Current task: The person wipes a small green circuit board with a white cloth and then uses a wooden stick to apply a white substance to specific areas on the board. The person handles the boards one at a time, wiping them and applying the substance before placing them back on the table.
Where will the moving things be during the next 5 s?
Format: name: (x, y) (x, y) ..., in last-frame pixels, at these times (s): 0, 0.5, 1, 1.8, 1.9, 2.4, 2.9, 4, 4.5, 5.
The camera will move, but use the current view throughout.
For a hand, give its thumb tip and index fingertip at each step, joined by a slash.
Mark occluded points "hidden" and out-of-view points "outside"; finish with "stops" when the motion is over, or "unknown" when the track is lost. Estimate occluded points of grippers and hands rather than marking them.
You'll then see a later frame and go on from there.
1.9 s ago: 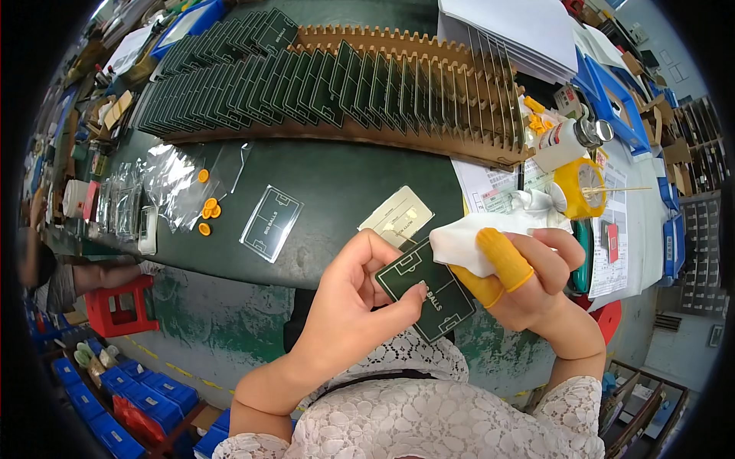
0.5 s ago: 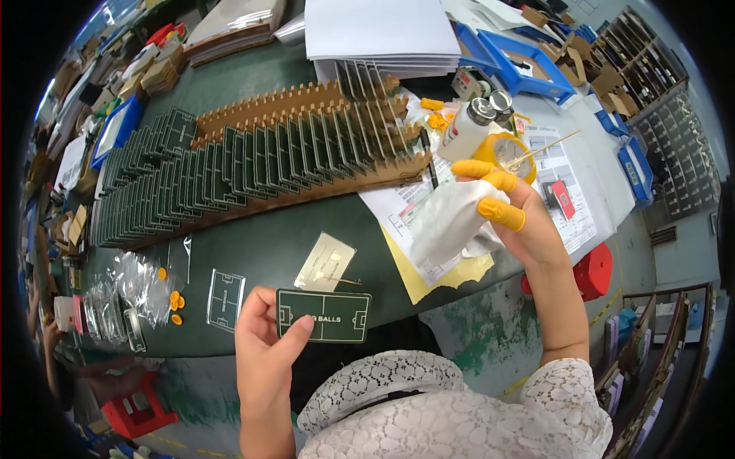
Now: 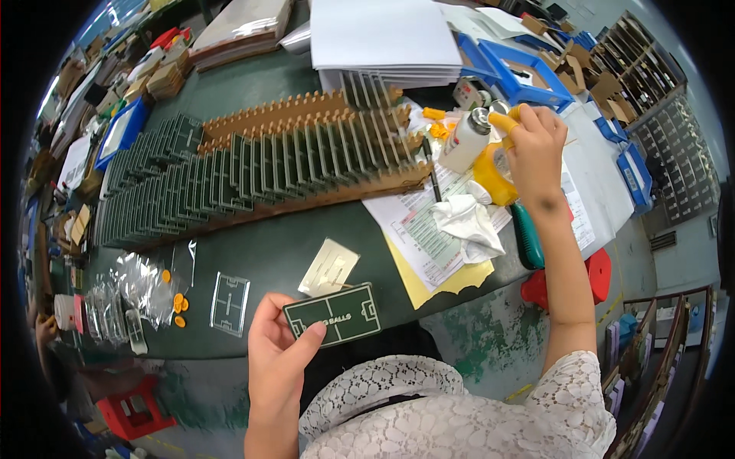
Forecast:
green soccer-field board with cream back: (332, 317) (329, 305) (340, 292) (340, 301) (338, 298) (332, 284) (329, 285) (400, 342) (284, 330) (239, 334)
white wiping cloth: (505, 155) hidden hidden hidden hidden hidden hidden (483, 235) (460, 246) (460, 246)
left hand: (322, 325)/(301, 311) (322, 313)/(302, 300) (331, 299)/(315, 285) (331, 313)/(322, 287) (328, 310)/(319, 284) (323, 293)/(315, 272) (319, 294)/(311, 274) (392, 353)/(384, 330) (277, 338)/(262, 321) (233, 340)/(221, 331)
right hand: (510, 142)/(499, 122) (513, 135)/(498, 111) (502, 157)/(487, 126) (484, 169)/(467, 144) (481, 172)/(467, 149) (484, 169)/(473, 152) (475, 172)/(470, 153) (493, 241)/(481, 220) (475, 246)/(457, 227) (478, 246)/(462, 223)

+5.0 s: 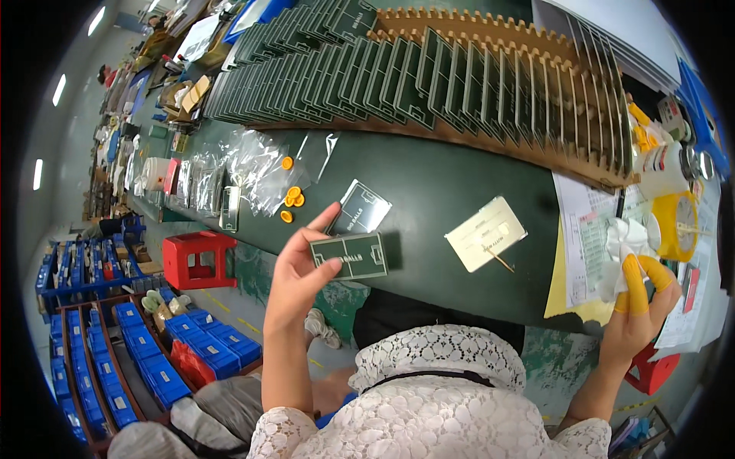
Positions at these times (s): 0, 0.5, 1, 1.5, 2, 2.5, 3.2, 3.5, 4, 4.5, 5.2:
green soccer-field board with cream back: (349, 257) (359, 263) (362, 281) (369, 299) (376, 300) (432, 303) (505, 286) (505, 295) (500, 301) (493, 276) (493, 280)
white wiping cloth: (614, 279) (620, 263) (624, 260) (624, 272) (626, 286) (599, 298) (613, 294) (607, 291) (570, 287) (592, 262) (632, 300)
green board in clear plastic sleeve: (361, 211) (373, 214) (379, 225) (381, 226) (381, 225) (375, 229) stops
left hand: (339, 262)/(330, 247) (350, 270)/(343, 250) (356, 288)/(350, 266) (363, 306)/(357, 288) (369, 302)/(363, 288) (423, 310)/(414, 286) (486, 291)/(482, 262) (491, 302)/(484, 273) (489, 312)/(481, 281) (479, 283)/(475, 246) (479, 296)/(483, 261)
right hand: (626, 289)/(631, 259) (638, 272)/(637, 241) (641, 275)/(643, 242) (647, 289)/(649, 253) (652, 296)/(656, 265) (599, 323)/(601, 296) (603, 293)/(616, 274) (597, 309)/(606, 284) (563, 305)/(562, 294) (576, 299)/(592, 290) (606, 327)/(627, 316)

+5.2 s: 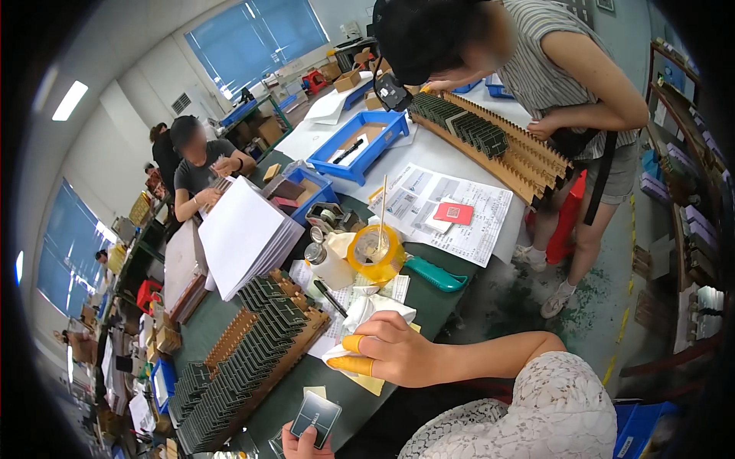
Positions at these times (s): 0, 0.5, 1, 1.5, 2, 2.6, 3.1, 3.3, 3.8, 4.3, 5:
green soccer-field board with cream back: (316, 418) (304, 420) (309, 419) (309, 419) (307, 419) (304, 424) (308, 425) (308, 428) (307, 427) (304, 427) (318, 427)
white wiping cloth: (339, 353) (327, 353) (325, 377) (319, 389) (322, 378) (327, 356) (352, 339) (351, 344) (347, 314) (336, 308) (351, 255)
left hand: (315, 428)/(304, 417) (301, 429)/(290, 416) (312, 427)/(298, 423) (314, 423)/(299, 420) (312, 427)/(296, 422) (304, 433)/(292, 431) (300, 434)/(288, 427) (301, 437)/(290, 429) (304, 436)/(292, 432) (298, 436)/(287, 429) (314, 436)/(301, 427)
right hand: (359, 370)/(345, 360) (357, 369)/(336, 359) (339, 385)/(319, 384) (332, 393)/(315, 395) (338, 385)/(318, 383) (334, 342)/(331, 333) (337, 334)/(340, 324) (338, 329)/(336, 322) (347, 309)/(340, 298) (335, 292)/(326, 277) (347, 249)/(330, 245)

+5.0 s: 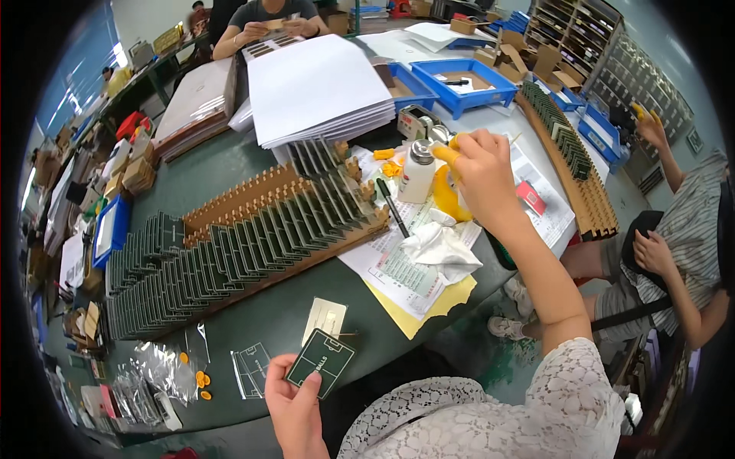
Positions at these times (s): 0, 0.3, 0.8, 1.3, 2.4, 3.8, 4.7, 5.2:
green soccer-field board with cream back: (320, 364) (326, 363) (332, 363) (337, 367) (317, 360) (317, 352) (336, 367) (331, 338)
white wiping cloth: (455, 179) (453, 186) (417, 246) (366, 323) (380, 321) (395, 327) (374, 315) (375, 354)
left hand: (312, 375)/(296, 357) (326, 371)/(312, 351) (337, 371)/(321, 355) (345, 376)/(326, 359) (320, 367)/(305, 356) (311, 370)/(307, 373) (335, 381)/(335, 382) (277, 362)/(240, 346)
right hand: (453, 171)/(439, 156) (448, 161)/(434, 148) (436, 204)/(418, 184) (372, 332)/(369, 324) (392, 338)/(375, 334) (402, 316)/(394, 302) (384, 303)/(362, 259) (336, 335)/(309, 260)

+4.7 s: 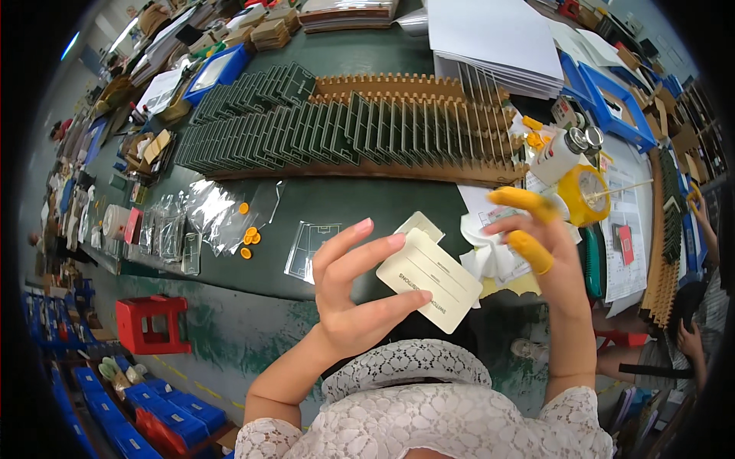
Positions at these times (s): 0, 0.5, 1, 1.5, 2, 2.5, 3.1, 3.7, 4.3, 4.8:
green soccer-field board with cream back: (430, 280) (445, 249) (433, 248) (406, 234) (373, 226) (390, 222) (415, 216) (388, 215) (363, 214) (473, 260)
white wiping cloth: (485, 252) (474, 287) (474, 287) (474, 287) (487, 257) (498, 255) (474, 284) (470, 279) (459, 256) (494, 238)
left hand: (415, 295)/(422, 294) (365, 247)/(343, 211) (432, 265)/(428, 233) (401, 243)/(401, 218) (368, 232)/(367, 209) (387, 229)/(382, 205) (420, 226)/(402, 199) unknown
right hand: (503, 246)/(502, 196) (453, 248)/(464, 166) (444, 250)/(458, 171) (489, 211)/(505, 149) (475, 228)/(480, 219) (524, 242)/(536, 234) (481, 307)/(476, 293) (480, 298)/(484, 291) (467, 283)/(463, 255) (538, 260)/(555, 215)

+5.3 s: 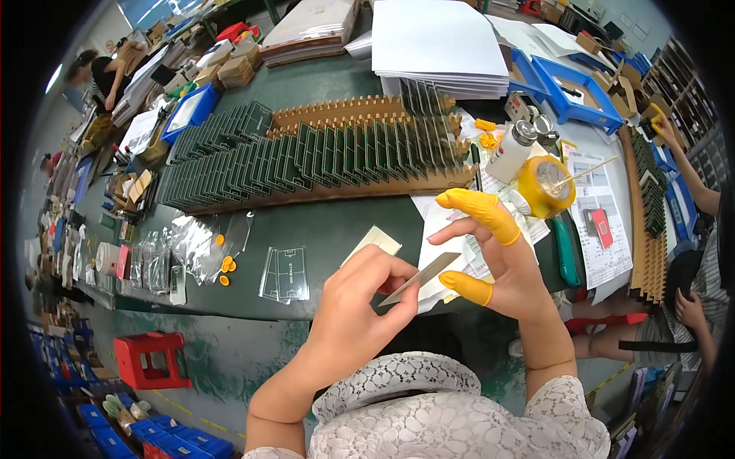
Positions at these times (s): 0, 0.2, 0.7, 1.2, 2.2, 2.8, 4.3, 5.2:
green soccer-field board with cream back: (420, 279) (422, 287) (421, 294) (420, 244) (428, 233) (369, 209) hidden hidden
left hand: (411, 289)/(409, 280) (414, 295)/(408, 288) (412, 295)/(408, 292) (336, 264)/(360, 274) (352, 275)/(332, 234) (359, 239)/(362, 233) (340, 77)/(304, 47) (309, 287)/(271, 272)
right hand: (444, 282)/(449, 203) (462, 265)/(470, 189) (444, 273)/(442, 195) (436, 254)/(442, 206) (441, 227)/(453, 168) (469, 208)/(463, 180) (500, 218)/(521, 192) (464, 230)/(473, 199)

